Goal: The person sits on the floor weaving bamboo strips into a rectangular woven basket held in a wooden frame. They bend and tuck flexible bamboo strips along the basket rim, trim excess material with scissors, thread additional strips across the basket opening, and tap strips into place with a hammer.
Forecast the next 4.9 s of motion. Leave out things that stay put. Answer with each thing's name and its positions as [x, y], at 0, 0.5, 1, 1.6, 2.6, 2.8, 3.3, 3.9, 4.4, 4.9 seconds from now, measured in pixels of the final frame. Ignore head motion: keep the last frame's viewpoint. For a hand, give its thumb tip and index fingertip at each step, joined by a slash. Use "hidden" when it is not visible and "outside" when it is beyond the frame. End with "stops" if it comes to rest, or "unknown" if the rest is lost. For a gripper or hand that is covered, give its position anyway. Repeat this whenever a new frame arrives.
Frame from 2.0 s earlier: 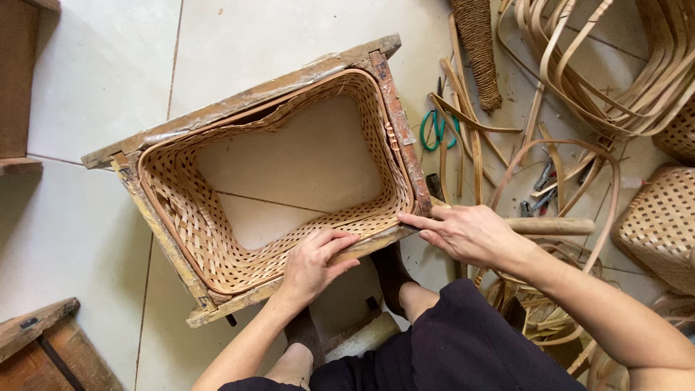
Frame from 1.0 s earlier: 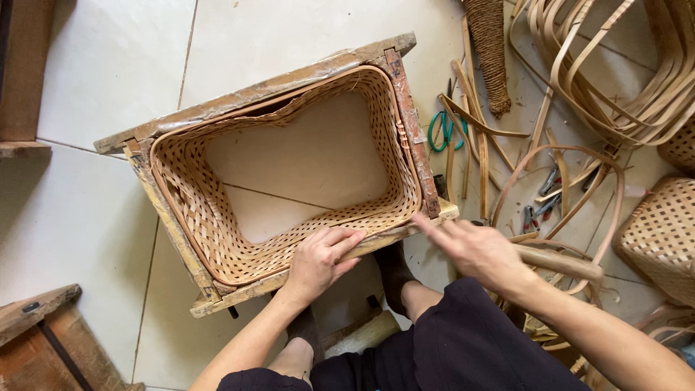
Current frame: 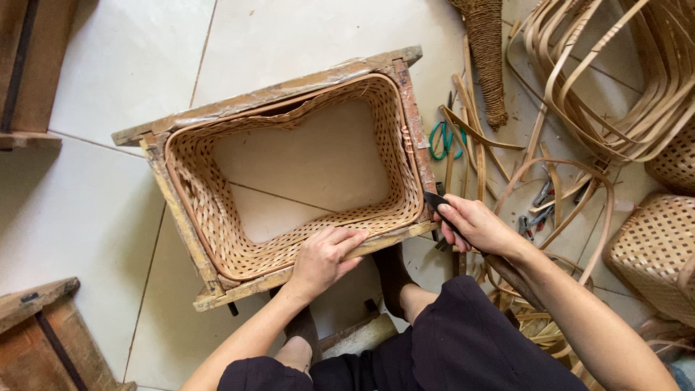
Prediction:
wooden-handled knife: [484, 252] [393, 248] [290, 255] [291, 263] [359, 254] [357, 256] [368, 233] [458, 166] [456, 203] [455, 240]
left hand: [358, 262]/[365, 233] [237, 267]/[232, 245] [249, 276]/[248, 252] [250, 279]/[248, 251] [221, 280]/[220, 278] [221, 279]/[219, 278] [213, 176]/[125, 144] [195, 181]/[145, 147] [272, 143]/[288, 113] [274, 142]/[281, 105]
right hand: [441, 207]/[438, 220] [344, 260]/[324, 235] [275, 267]/[264, 248] [285, 274]/[268, 247] [310, 272]/[291, 251] [309, 274]/[291, 253] [300, 249]/[292, 219] [462, 93]/[453, 100] [421, 177]/[425, 156] [439, 152]/[454, 132]

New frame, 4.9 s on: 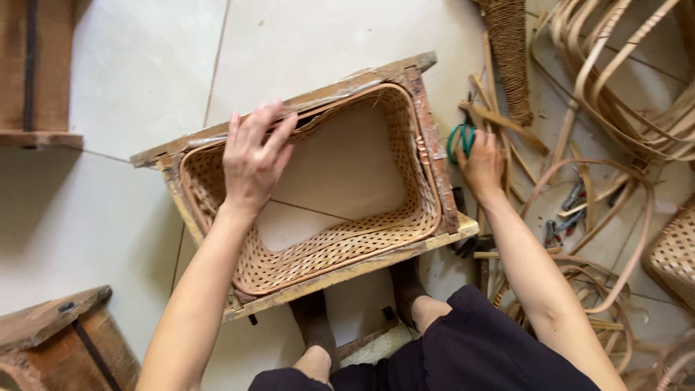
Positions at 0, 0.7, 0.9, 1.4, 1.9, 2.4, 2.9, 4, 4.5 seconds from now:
green-handled scissors: [464, 133] [459, 138] [461, 141] [478, 114] [411, 78] [404, 76] [397, 90] [382, 96] [363, 105]
left hand: [287, 151]/[292, 114] [295, 139]/[305, 131] [294, 135]/[301, 128] [303, 141]/[314, 113] [303, 152]/[323, 123] [304, 154]/[325, 127] [301, 155]/[322, 129] [270, 148]/[283, 132] [274, 142]/[285, 132]
right hand: [459, 151]/[475, 130] [455, 158]/[472, 142] [458, 161]/[473, 145] [464, 135]/[477, 115] [418, 99]/[419, 62] [419, 90]/[422, 60] [396, 108]/[398, 71] [387, 114]/[388, 75] [360, 113]/[369, 88]

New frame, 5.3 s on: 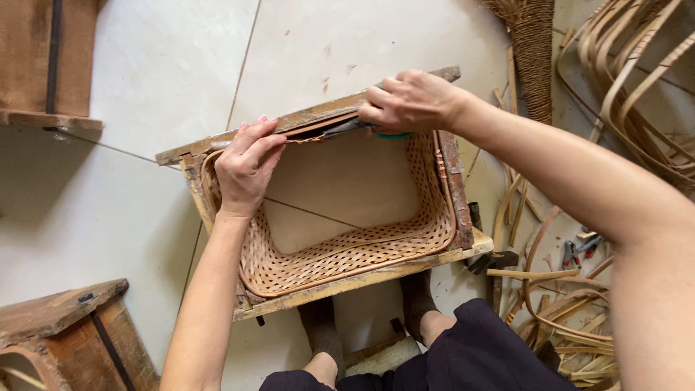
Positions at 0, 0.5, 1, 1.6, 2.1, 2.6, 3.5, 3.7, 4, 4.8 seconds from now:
green-handled scissors: [368, 121] [352, 123] [355, 123] [335, 128] [326, 128] [311, 130] [303, 131] [299, 131] stops
left hand: [281, 142]/[280, 135] [277, 145]/[277, 136] [253, 148]/[252, 142] [255, 145]/[253, 141] [252, 144]/[250, 141] [236, 148]/[234, 145] [223, 145]/[224, 145] [209, 143]/[223, 146] [217, 145]/[230, 143] [222, 143]/[232, 143]
right hand: [372, 109]/[372, 99] [360, 131]/[356, 103] [364, 138]/[364, 104] [339, 124]/[344, 109] [327, 115]/[334, 109] [320, 130]/[316, 111] [310, 120]/[309, 111] [304, 119]/[303, 110] [304, 123]/[297, 114] [304, 131]/[294, 111]

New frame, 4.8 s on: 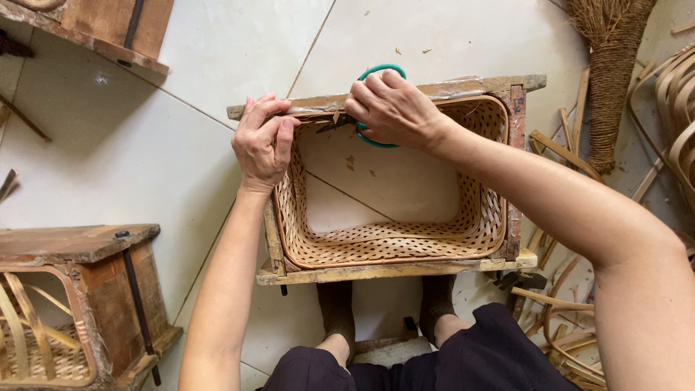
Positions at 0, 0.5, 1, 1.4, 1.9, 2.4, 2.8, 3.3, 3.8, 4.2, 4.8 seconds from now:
green-handled scissors: [355, 118] [347, 120] [343, 121] [334, 122] [564, 104] [521, 143] [530, 155] stops
rectangular bamboo rim hoop: hidden hidden hidden hidden hidden hidden hidden hidden hidden outside [499, 160]
left hand: [288, 117]/[295, 120] [270, 111]/[272, 106] [264, 110]/[265, 101] [259, 111]/[262, 100] [399, 125]/[367, 90] [387, 125]/[362, 98] [388, 278]/[384, 261] [367, 282]/[370, 271] [355, 288]/[363, 265] [364, 286]/[369, 264] [329, 244]/[329, 233]
right hand: [363, 120]/[361, 99] [355, 106]/[358, 99] [347, 106]/[354, 102] [334, 110]/[343, 107] [547, 91]/[577, 85] [519, 146]/[520, 131] [410, 273]/[407, 256] [379, 284]/[384, 276] [606, 278]/[611, 271] outside [421, 256]/[386, 237]

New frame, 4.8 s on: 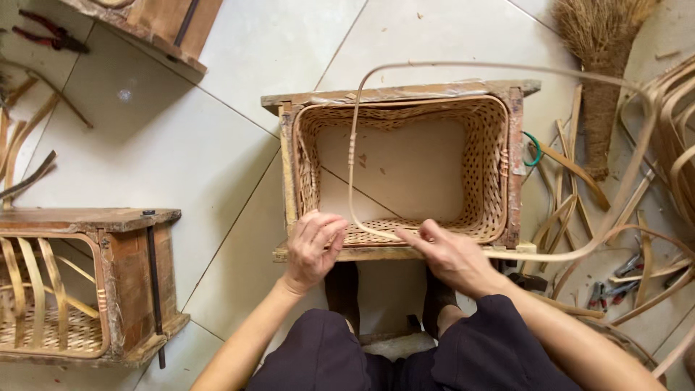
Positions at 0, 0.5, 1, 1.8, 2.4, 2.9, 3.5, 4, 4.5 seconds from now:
rectangular bamboo rim hoop: [502, 161] [441, 158] [423, 156] [420, 160] [417, 160] [402, 168] [392, 159] [391, 164] [388, 168]
left hand: [345, 231]/[345, 220] [337, 247]/[334, 238] [326, 240]/[324, 233] [306, 201]/[293, 177] [334, 265]/[326, 240] [333, 273]/[325, 249] [335, 275]/[322, 254] [335, 272]/[321, 254] [334, 269]/[319, 250]
right hand: [429, 250]/[397, 230] [396, 254]/[366, 236] [374, 248]/[354, 236] [371, 250]/[351, 239] [372, 251]/[355, 241] [524, 131]/[551, 115] [506, 122]/[514, 125] [494, 219]/[503, 184] [496, 259]/[483, 240]

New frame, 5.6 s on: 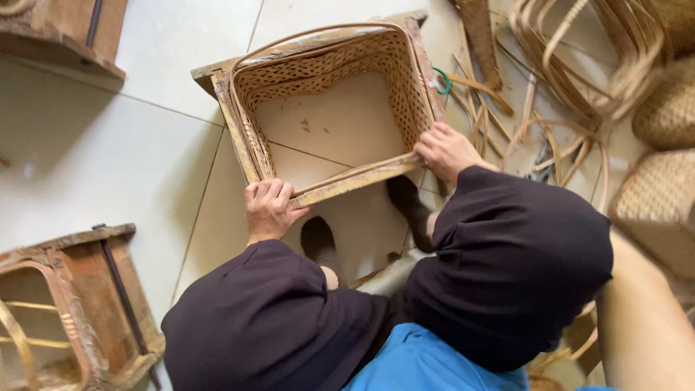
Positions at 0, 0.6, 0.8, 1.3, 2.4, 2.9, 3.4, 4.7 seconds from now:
rectangular bamboo rim hoop: [326, 109] [336, 122] [332, 122] [340, 127] [337, 141] [339, 138] [340, 139] [345, 140]
left hand: [308, 210]/[288, 194] [323, 219]/[303, 205] [322, 225]/[304, 208] [322, 232]/[303, 217] [251, 160]/[229, 159] [253, 156]/[226, 156] [316, 114]/[328, 85] [325, 115]/[332, 108]
right hand: [427, 163]/[423, 151] [420, 179]/[411, 156] [433, 175]/[427, 164] [249, 158]/[263, 152] [325, 117]/[323, 114] [323, 119]/[321, 115] [337, 158]/[321, 147] [252, 164]/[255, 156]

